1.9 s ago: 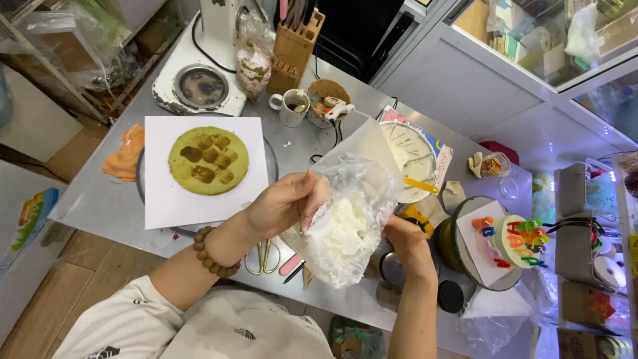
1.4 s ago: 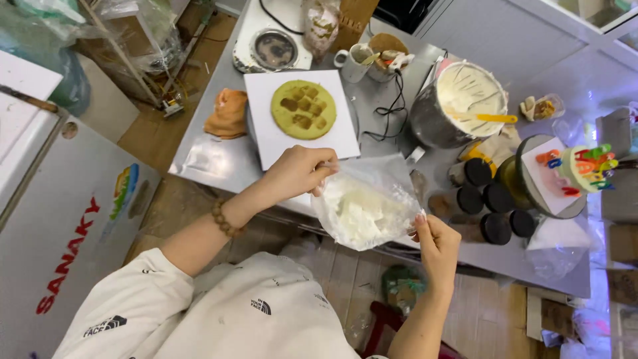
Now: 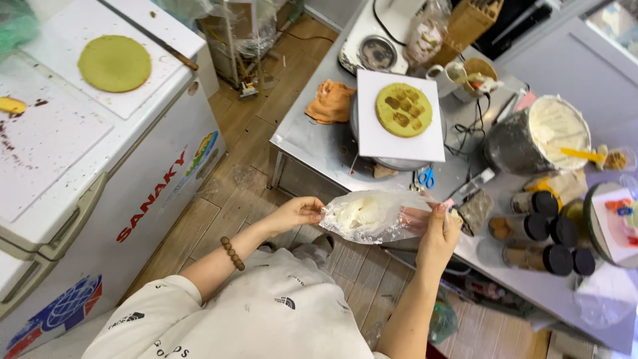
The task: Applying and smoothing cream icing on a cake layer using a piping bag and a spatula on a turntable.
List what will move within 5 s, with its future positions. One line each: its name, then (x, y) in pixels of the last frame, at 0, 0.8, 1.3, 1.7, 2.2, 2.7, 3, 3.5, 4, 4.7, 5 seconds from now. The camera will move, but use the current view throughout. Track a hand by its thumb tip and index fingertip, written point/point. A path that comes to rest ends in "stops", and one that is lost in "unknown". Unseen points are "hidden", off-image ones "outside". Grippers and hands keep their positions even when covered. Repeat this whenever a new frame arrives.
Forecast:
clear piping bag of white cream: (367, 216) (326, 222) (367, 220) (378, 205) (331, 224) (344, 213) (359, 212) (393, 209) (414, 217) (419, 222) (445, 229)
left hand: (321, 219)/(326, 214) (288, 201)/(282, 197) (352, 218)/(353, 208) (363, 207)/(364, 201) (365, 199)/(413, 188) (382, 193)/(447, 158) (398, 203)/(446, 158) (384, 223)/(401, 179) (399, 253)/(412, 187) (379, 196)/(389, 184) (367, 212)/(376, 188)
right hand: (444, 205)/(424, 195) (374, 244)/(366, 234) (388, 239)/(411, 208) (328, 211)/(335, 193) (342, 204)/(348, 187) (361, 211)/(369, 181) (400, 185)/(383, 182) (456, 215)/(440, 194) (513, 222)/(472, 229) (518, 222)/(473, 235) (540, 247)/(498, 254)

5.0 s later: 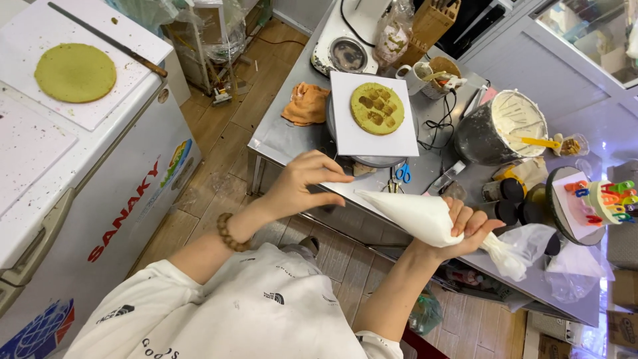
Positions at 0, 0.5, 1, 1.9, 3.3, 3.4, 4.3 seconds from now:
clear piping bag of white cream: (419, 216) (406, 224) (361, 205) (386, 225) (349, 216) (358, 217) (352, 241)
left hand: (342, 204)/(349, 180) (354, 204)/(349, 200) (358, 250)/(367, 195) (344, 255)/(336, 231) (340, 250)/(344, 231) (332, 252)/(333, 238) (352, 294)/(341, 270)
right hand: (504, 226)/(467, 235) (489, 236)/(452, 241) (397, 202)/(392, 173) (461, 237)/(433, 206) (396, 200)/(397, 151) (405, 192)/(408, 150) (366, 211)/(353, 187)

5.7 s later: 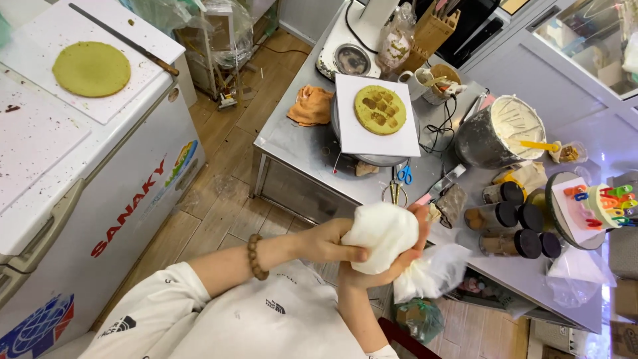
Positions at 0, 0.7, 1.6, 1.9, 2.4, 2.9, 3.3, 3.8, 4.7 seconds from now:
clear piping bag of white cream: (382, 236) (365, 231) (373, 227) (364, 223) (363, 218) (354, 230) (334, 212) (382, 239) (359, 230)
left hand: (365, 259)/(379, 244) (353, 282)/(373, 230) (339, 257)/(340, 246) (358, 255)/(363, 235) (342, 223)/(358, 218) (333, 254)/(332, 230) (335, 215)/(345, 197) (367, 283)/(378, 259) (354, 276)/(366, 231)
right hand: (394, 241)/(392, 208) (404, 264)/(399, 226) (437, 218)/(446, 187) (392, 250)/(415, 217) (417, 240)/(432, 205) (414, 236)/(405, 194) (376, 230)/(378, 193) (411, 232)/(412, 199) (400, 225)/(384, 197)

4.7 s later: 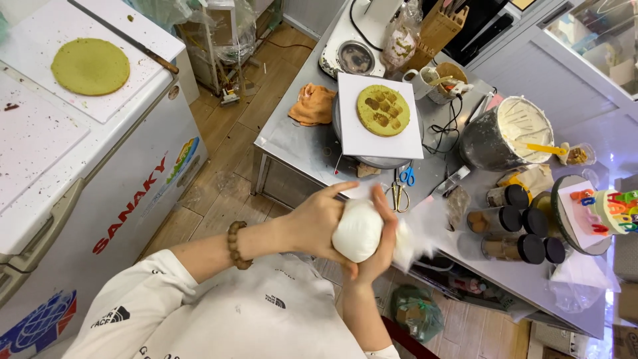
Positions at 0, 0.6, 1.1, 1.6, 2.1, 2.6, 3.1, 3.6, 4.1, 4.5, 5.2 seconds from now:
clear piping bag of white cream: (359, 230) (355, 226) (367, 233) (387, 254) (376, 251) (378, 245) (316, 197) (379, 237) (369, 238) (356, 228) (357, 243)
left hand: (353, 278)/(367, 231) (354, 273)/(357, 230) (352, 278)/(380, 223) (364, 304)/(386, 260) (362, 311)/(384, 259) (335, 278)/(338, 243) (315, 189)/(327, 173) (355, 287)/(358, 262) (357, 284)/(371, 260) (344, 269)/(368, 210) (330, 261)/(357, 212)
right hand: (401, 227)/(386, 197) (393, 215)/(378, 186) (404, 260)/(407, 220) (437, 231)/(424, 197) (423, 239)/(418, 209) (453, 264)/(454, 214) (335, 234)/(334, 203) (397, 223)/(393, 188) (402, 222)/(389, 198) (408, 239)/(381, 217) (430, 226)/(407, 241)

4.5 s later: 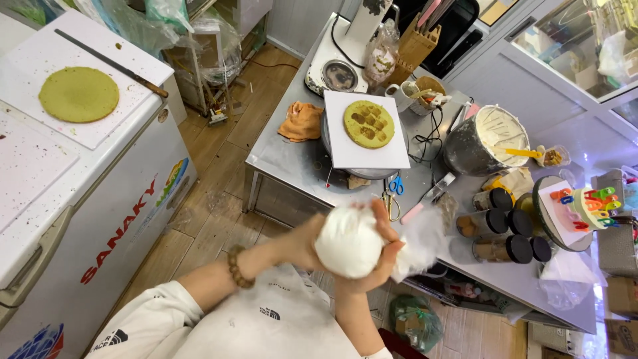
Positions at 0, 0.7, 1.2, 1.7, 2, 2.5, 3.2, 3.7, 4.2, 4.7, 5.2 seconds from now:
clear piping bag of white cream: (350, 240) (352, 255) (344, 243) (287, 185) (257, 179) (273, 162) (290, 154) stops
pink-handled metal icing spatula: (430, 196) (430, 196) (430, 196) (430, 196) (430, 196) (445, 185) (606, 155) (549, 124) (541, 115) (549, 118) (538, 137)
left hand: (341, 282)/(360, 222) (327, 275)/(350, 225) (341, 272)/(342, 213) (302, 198)/(280, 168) (257, 167)/(249, 166) (272, 161)/(250, 156) (380, 136)/(371, 118) (454, 163)/(447, 136) (458, 168)/(452, 135) (456, 169)/(449, 138) (456, 171)/(447, 141)
right hand: (400, 247)/(373, 227) (420, 234)/(400, 249) (394, 227)/(371, 247) (316, 213)/(339, 178) (398, 218)/(406, 213) (403, 212)/(417, 210) (612, 219)/(612, 214) (534, 156)/(533, 157) (508, 153)/(507, 155) (513, 156)/(513, 157) (509, 185)/(508, 189)

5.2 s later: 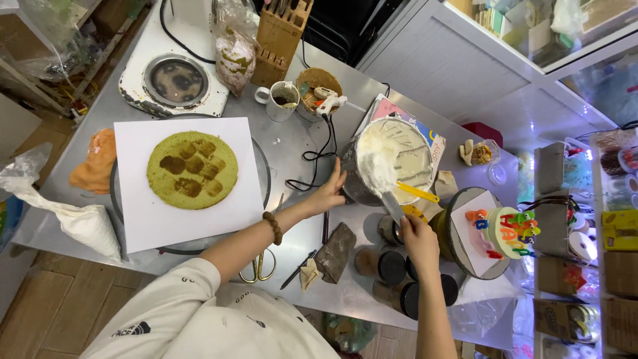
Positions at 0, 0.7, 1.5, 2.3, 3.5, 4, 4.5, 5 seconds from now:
pink-handled metal icing spatula: (392, 204) (213, 195) (204, 201) (226, 165) (223, 177) (232, 169) (232, 182) (319, 124)
syrup-dabbed green cake layer on white square board: (191, 171) (202, 164) (203, 163) (202, 163) (196, 156) (195, 153) (208, 166) (210, 166)
round metal cake turntable: (189, 186) (189, 186) (197, 183) (198, 182) stops
left hand: (342, 200)/(335, 158) (154, 204)/(109, 190) (160, 205)/(127, 189) (162, 206)/(128, 192) (164, 204)/(127, 187) (155, 196)/(124, 172) (158, 200)/(138, 172) (158, 198)/(141, 171)
right hand: (403, 218)/(405, 218) (250, 214)/(243, 198) (267, 223)/(254, 208) (278, 191)/(270, 177) (273, 194)/(263, 182) (293, 178)/(275, 167) (286, 190)/(266, 185) (355, 162)/(347, 142)

